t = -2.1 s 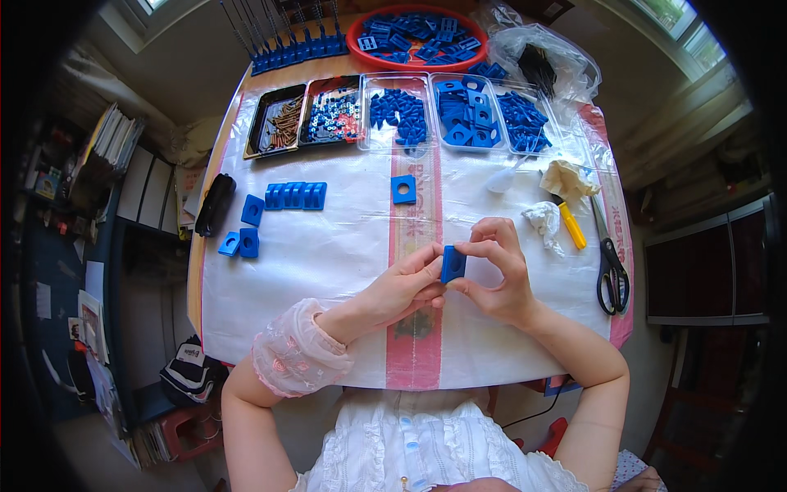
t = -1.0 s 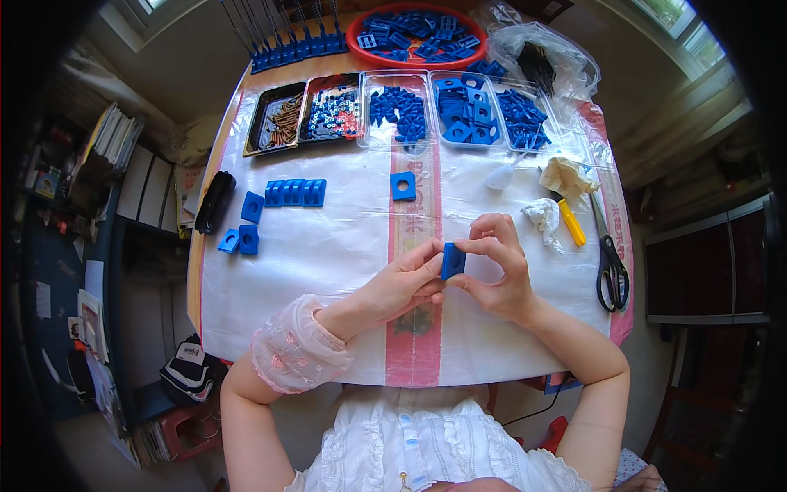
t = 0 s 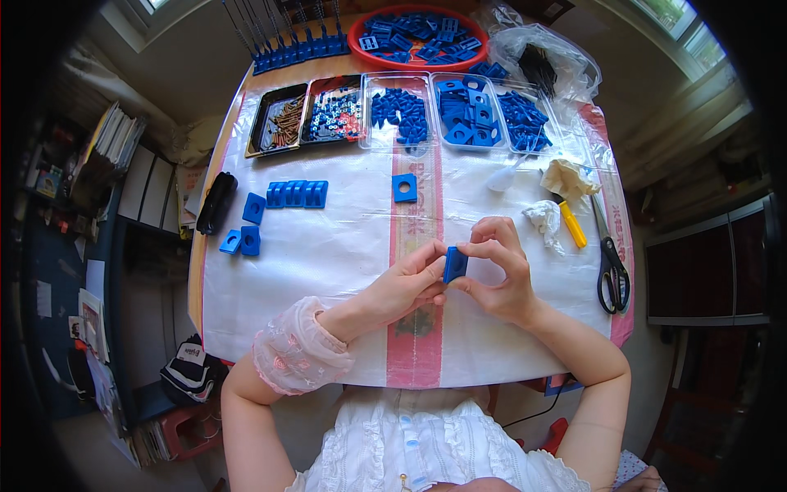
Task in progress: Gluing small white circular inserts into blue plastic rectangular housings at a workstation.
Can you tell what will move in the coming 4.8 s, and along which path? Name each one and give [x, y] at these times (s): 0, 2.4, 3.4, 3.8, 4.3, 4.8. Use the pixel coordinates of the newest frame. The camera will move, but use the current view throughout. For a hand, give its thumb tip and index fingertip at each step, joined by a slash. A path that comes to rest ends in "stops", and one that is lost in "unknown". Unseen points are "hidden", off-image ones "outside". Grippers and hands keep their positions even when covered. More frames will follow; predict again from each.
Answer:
left hand: [445, 257]/[460, 257] [448, 264]/[466, 248] [457, 273]/[472, 257] [446, 255]/[464, 239] stops
right hand: [458, 282]/[464, 251] [469, 262]/[467, 251] [465, 264]/[462, 253] [470, 255]/[462, 239] stops

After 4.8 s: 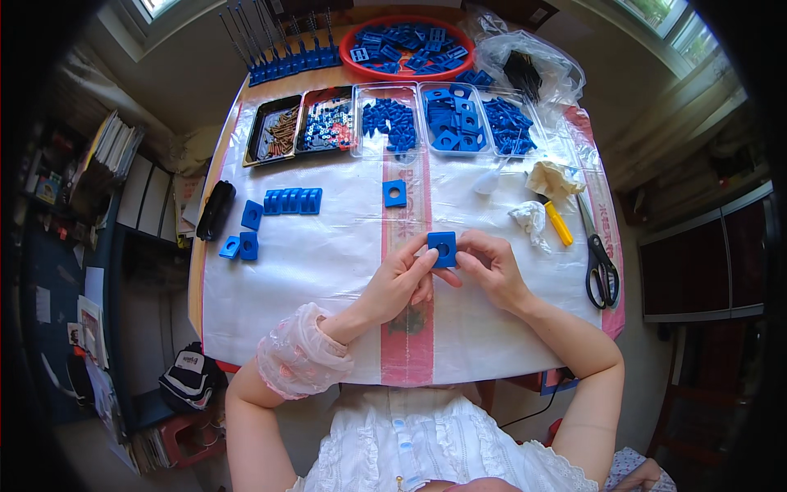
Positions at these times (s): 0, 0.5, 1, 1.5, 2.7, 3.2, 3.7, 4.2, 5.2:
blue plastic rectangular housing: [441, 250] [448, 252] [448, 251] [445, 252] [445, 256] [446, 259] [446, 261] [449, 269] [443, 258]
left hand: [432, 251]/[450, 240] [438, 254]/[456, 244] [440, 256]/[457, 245] [436, 254]/[444, 244] [435, 261]/[442, 250] [436, 266]/[441, 252] [438, 268]/[447, 252] [440, 277]/[450, 259] [432, 255]/[440, 248]

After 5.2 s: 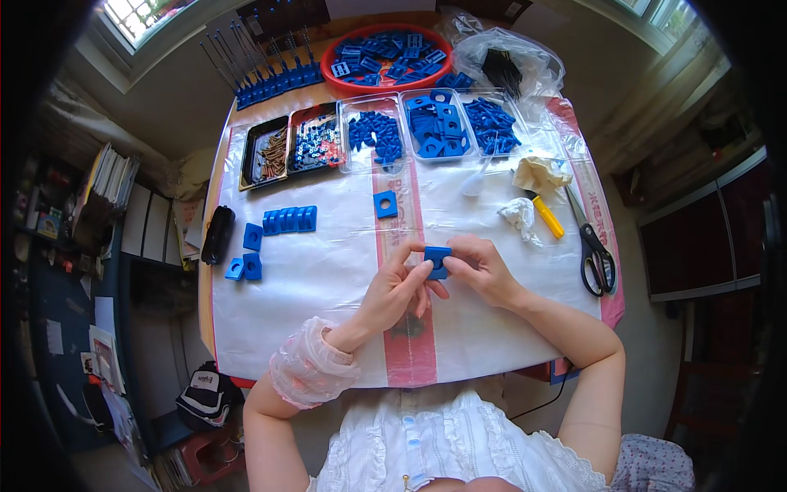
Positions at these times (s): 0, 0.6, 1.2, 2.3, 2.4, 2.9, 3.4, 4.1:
left hand: [427, 261]/[434, 253] [426, 259]/[432, 255] [429, 265]/[434, 255] [435, 282]/[445, 259] [435, 282]/[444, 260] [437, 276]/[441, 257] [434, 270]/[437, 254] [434, 268]/[436, 252]

